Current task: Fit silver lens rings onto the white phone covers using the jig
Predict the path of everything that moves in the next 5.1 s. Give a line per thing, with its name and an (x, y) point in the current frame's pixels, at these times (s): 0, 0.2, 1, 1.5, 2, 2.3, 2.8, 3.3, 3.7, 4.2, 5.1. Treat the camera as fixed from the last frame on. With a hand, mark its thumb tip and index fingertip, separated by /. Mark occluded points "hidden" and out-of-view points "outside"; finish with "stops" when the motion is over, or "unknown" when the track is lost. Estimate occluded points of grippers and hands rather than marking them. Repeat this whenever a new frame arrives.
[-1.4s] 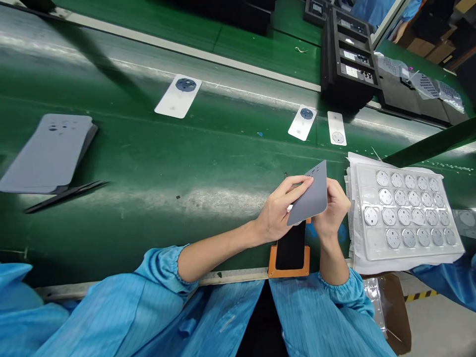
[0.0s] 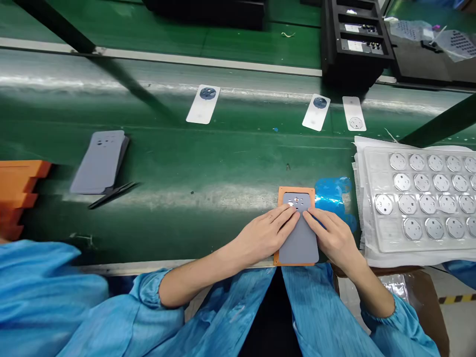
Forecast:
white phone cover: (298, 228) (299, 228) (301, 235) (302, 232) (357, 198) (360, 178) (343, 124) stops
white phone cover: (317, 112) (317, 112) (317, 112) (317, 112) (317, 112) (317, 112) (317, 112) (341, 104) (259, 153) (241, 137) (198, 101)
silver lens ring: hidden hidden hidden hidden hidden (309, 181) (257, 101) stops
silver lens ring: (402, 181) (402, 181) (402, 181) (402, 181) (402, 181) hidden hidden hidden hidden hidden (299, 197)
left hand: (284, 227)/(301, 216) (283, 226)/(297, 215) (281, 229)/(293, 215) (284, 232)/(294, 212) (314, 210)/(317, 213) (306, 181)/(305, 184) (258, 129)/(258, 145) (252, 130)/(254, 153) (285, 159)/(290, 149) unknown
right hand: (317, 225)/(303, 216) (316, 224)/(302, 216) (313, 228)/(296, 210) (314, 231)/(299, 219) (344, 203)/(345, 199) (321, 184)/(328, 178) (293, 129)/(299, 128) (340, 109)/(352, 107) (315, 152)/(309, 150) (402, 185)/(407, 180) (301, 200)/(296, 197)

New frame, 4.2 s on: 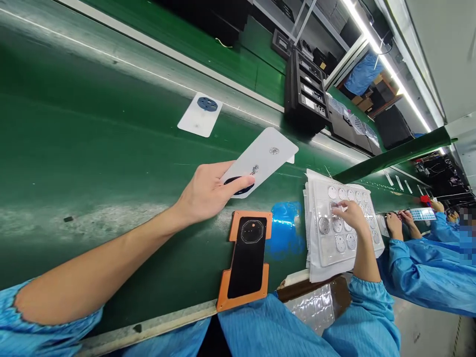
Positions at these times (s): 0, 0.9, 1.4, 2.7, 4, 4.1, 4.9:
white phone cover: (245, 173) (223, 139) (216, 135) (266, 202) (263, 223) (268, 263) (259, 254)
silver lens ring: hidden (259, 223) (251, 230) (255, 233) (255, 233) hidden hidden
right hand: (335, 210)/(337, 206) (260, 226)/(254, 223) (248, 239)/(250, 218) (279, 201)/(277, 200) (296, 227)/(300, 232) (297, 230)/(300, 236) (272, 246)/(256, 240)

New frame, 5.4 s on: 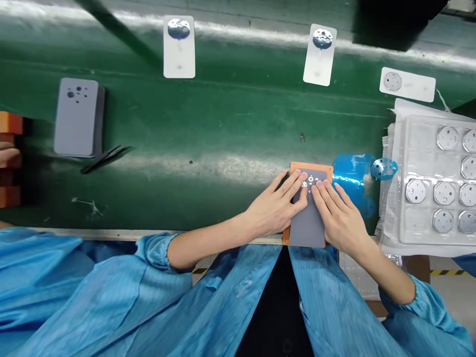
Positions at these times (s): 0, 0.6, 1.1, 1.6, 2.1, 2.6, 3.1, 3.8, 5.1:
white phone cover: (308, 208) (312, 213) (384, 218) (388, 227) hidden outside outside stops
white phone cover: (320, 55) (320, 55) (320, 55) (320, 55) (320, 55) (320, 55) outside hidden hidden
silver lens ring: hidden hidden hidden hidden (354, 122) hidden hidden outside outside
silver lens ring: (416, 191) (416, 191) (416, 191) (416, 191) (416, 191) (416, 191) (416, 191) (416, 191) (306, 183)
left hand: (293, 209)/(307, 193) (290, 221)/(306, 200) (362, 215)/(367, 213) (360, 214)/(365, 219) (344, 145)/(330, 139) unknown
right hand: (326, 214)/(311, 187) (323, 218)/(307, 200) (372, 197)/(382, 195) (378, 197)/(386, 203) (355, 129)/(368, 118) (345, 53)/(355, 50) (349, 39)/(356, 43) outside (315, 196)/(302, 192)

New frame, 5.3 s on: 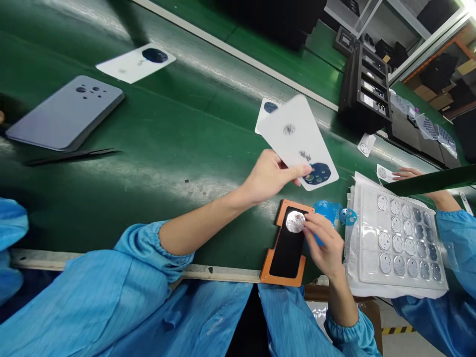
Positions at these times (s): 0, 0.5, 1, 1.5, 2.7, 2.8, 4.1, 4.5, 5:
white phone cover: (299, 142) (319, 187) (325, 192) (323, 201) (284, 182) (299, 244) (288, 246) (288, 244) (347, 229)
left hand: (318, 171)/(309, 170) (325, 194)/(330, 187) (327, 202)/(336, 191) (321, 213)/(339, 189) (298, 199)/(310, 190) (290, 232)/(313, 226) (276, 247)/(294, 232) (276, 253)/(297, 226) (349, 239)/(353, 234)
right hand: (310, 230)/(303, 224) (333, 193)/(330, 192) (331, 195)/(330, 193) (332, 195)/(326, 191) (337, 226)/(338, 237) (329, 233)/(328, 228) (306, 251)/(299, 227) (308, 254)/(298, 238) (344, 234)/(341, 213)

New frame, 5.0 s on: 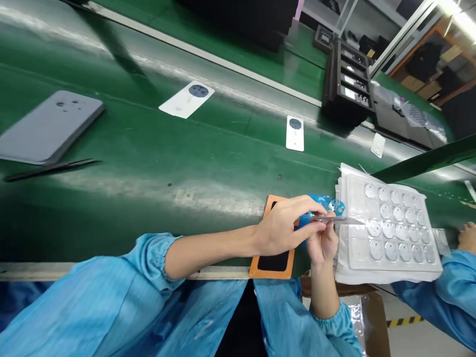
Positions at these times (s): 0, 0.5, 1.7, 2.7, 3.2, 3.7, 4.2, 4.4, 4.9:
white phone cover: (335, 219) (341, 227) (347, 145) stops
white phone cover: (295, 133) (295, 133) (306, 130) (277, 117) (278, 99) (279, 103) (296, 160) (301, 174) (309, 186)
silver lens ring: (370, 190) (370, 190) hidden hidden (297, 213) (281, 214) stops
left hand: (324, 225)/(328, 219) (320, 221)/(325, 226) (256, 121)/(255, 107) (276, 138)/(274, 128) (273, 132)/(262, 136) (266, 119)/(267, 137) (302, 171)/(302, 174) (306, 178)/(308, 187) (305, 194)/(316, 181)
right hand: (330, 223)/(326, 203) (292, 232)/(290, 213) (308, 138)/(310, 135) unknown

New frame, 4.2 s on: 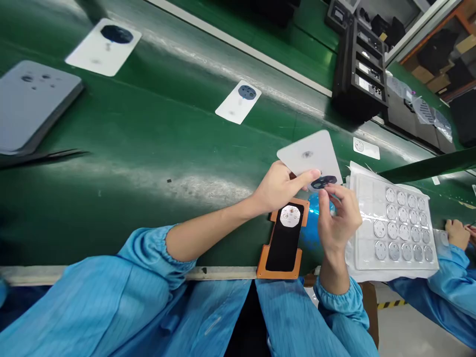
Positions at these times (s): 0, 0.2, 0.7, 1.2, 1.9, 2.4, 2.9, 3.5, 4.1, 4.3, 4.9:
white phone cover: (311, 161) (317, 177) (325, 190) (279, 159) (294, 241) (287, 242) (287, 238) (340, 223) (357, 177) (362, 128) (348, 146)
white phone cover: (238, 102) (238, 102) (238, 102) (238, 102) (238, 102) (238, 102) (238, 102) (238, 102) (238, 102) (294, 122) (295, 123)
silver lens ring: (290, 215) (290, 215) (290, 215) (290, 215) hidden hidden hidden hidden (326, 175) (343, 125) (338, 141)
left hand: (320, 175)/(317, 177) (325, 183)/(324, 191) (321, 199)/(333, 185) (284, 168)/(288, 165) (281, 237)/(292, 231) (275, 232)/(286, 220) (272, 248)/(283, 230) (331, 230)/(332, 230) (322, 175)/(314, 175) (305, 131)/(296, 116) (296, 145)/(281, 113)
right hand: (324, 195)/(324, 192) (328, 186)/(326, 188) (328, 186)/(326, 187) (331, 222)/(332, 231) (307, 239)/(296, 225) (299, 235)/(290, 216) (302, 249)/(294, 226) (339, 222)/(328, 217) (332, 178)/(336, 169) (336, 136)/(336, 138) (388, 196)/(393, 196)

